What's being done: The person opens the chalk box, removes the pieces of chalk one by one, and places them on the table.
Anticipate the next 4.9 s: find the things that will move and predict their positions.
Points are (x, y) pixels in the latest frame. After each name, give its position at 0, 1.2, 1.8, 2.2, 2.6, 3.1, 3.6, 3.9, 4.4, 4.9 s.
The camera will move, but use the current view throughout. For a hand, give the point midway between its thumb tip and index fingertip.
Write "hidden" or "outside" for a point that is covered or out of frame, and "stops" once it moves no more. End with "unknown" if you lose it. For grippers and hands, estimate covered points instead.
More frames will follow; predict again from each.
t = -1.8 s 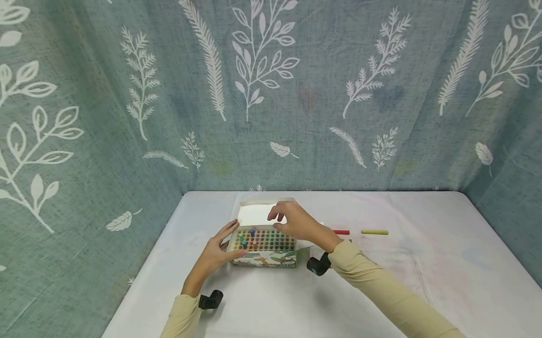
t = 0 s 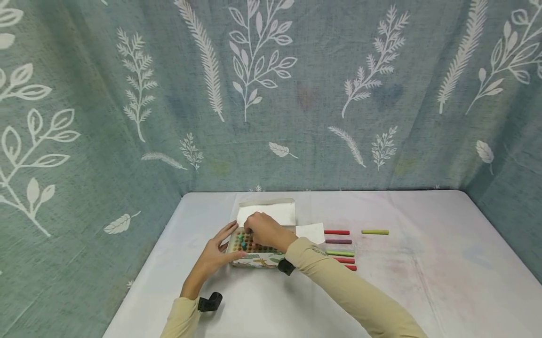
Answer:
dark blue chalk stick: (250, 233) (253, 228) (259, 220) (269, 217) (281, 216) (300, 213) (317, 215) (327, 216) (344, 220) (359, 225)
right hand: (240, 234) (240, 220) (254, 216) (266, 213) (280, 212) (301, 210) (318, 213) (327, 214) (345, 219) (360, 225)

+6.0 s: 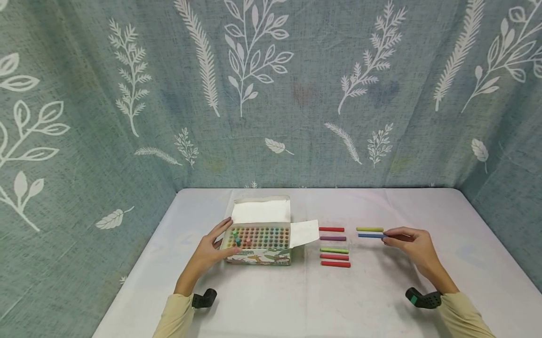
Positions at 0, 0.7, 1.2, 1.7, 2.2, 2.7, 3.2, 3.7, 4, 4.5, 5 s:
right hand: (372, 235) (375, 238) (375, 241) (375, 238) (362, 231) (340, 226) (317, 222) (293, 221) (280, 222) (263, 227) (247, 229)

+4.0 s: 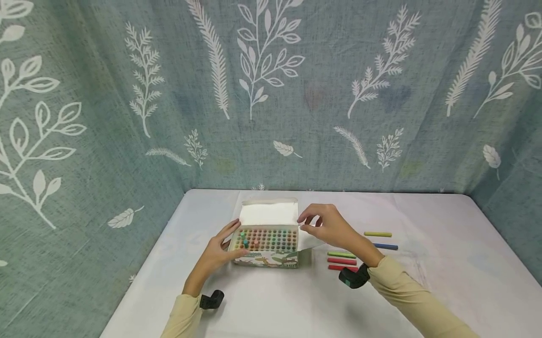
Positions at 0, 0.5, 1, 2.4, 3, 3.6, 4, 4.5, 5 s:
light pink chalk stick: (256, 244) (256, 244) (256, 244) (255, 244) (256, 244) (256, 241) (259, 239) (265, 232) (276, 227)
right hand: (289, 225) (272, 229) (256, 232) (242, 247) (243, 245) (243, 238) (247, 232) (257, 227) (271, 221)

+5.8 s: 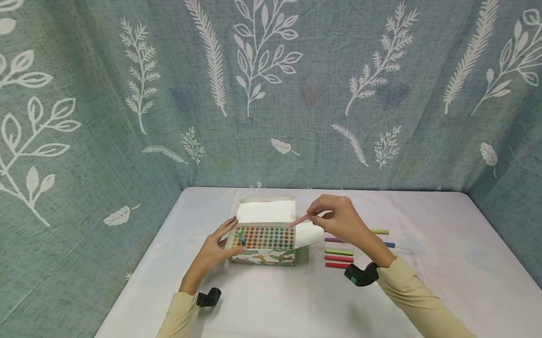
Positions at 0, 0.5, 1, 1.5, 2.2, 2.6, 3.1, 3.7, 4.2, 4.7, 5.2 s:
light pink chalk stick: (299, 221) (316, 223) (333, 226) (351, 230) (370, 239) (378, 244) (383, 249) (385, 256) stops
right hand: (299, 216) (315, 219) (334, 223) (351, 227) (369, 236) (377, 241) (382, 247) (384, 253) (384, 255) stops

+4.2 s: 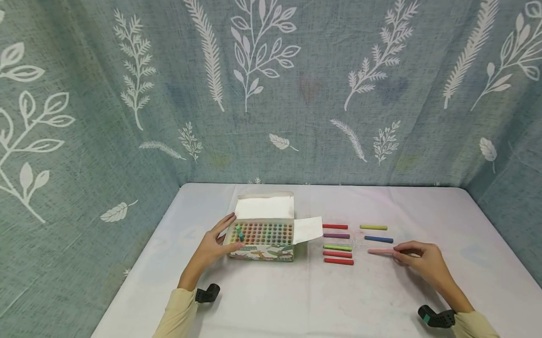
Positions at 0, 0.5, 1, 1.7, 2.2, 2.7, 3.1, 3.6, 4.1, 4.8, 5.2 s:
right hand: (382, 250) (380, 253) (381, 253) (379, 251) (359, 238) (328, 227) (300, 223) (273, 225) (252, 228) (232, 235) (226, 242)

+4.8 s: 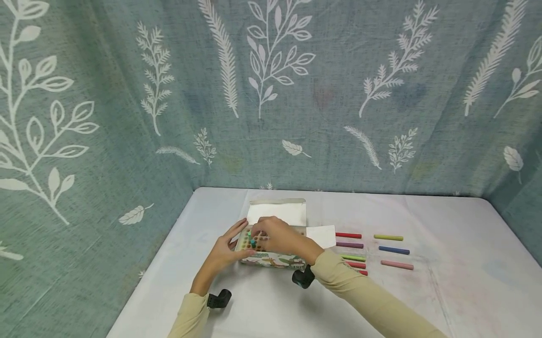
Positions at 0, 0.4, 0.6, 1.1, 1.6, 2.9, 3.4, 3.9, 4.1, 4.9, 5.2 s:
teal chalk stick: (253, 243) (253, 244) (252, 243) (252, 242) (253, 241) (268, 229) (288, 226) (313, 232) (328, 234) (363, 243) (371, 248)
right hand: (244, 241) (238, 247) (238, 248) (238, 246) (237, 245) (260, 224) (283, 223) (312, 229) (330, 232) (367, 242) (377, 248)

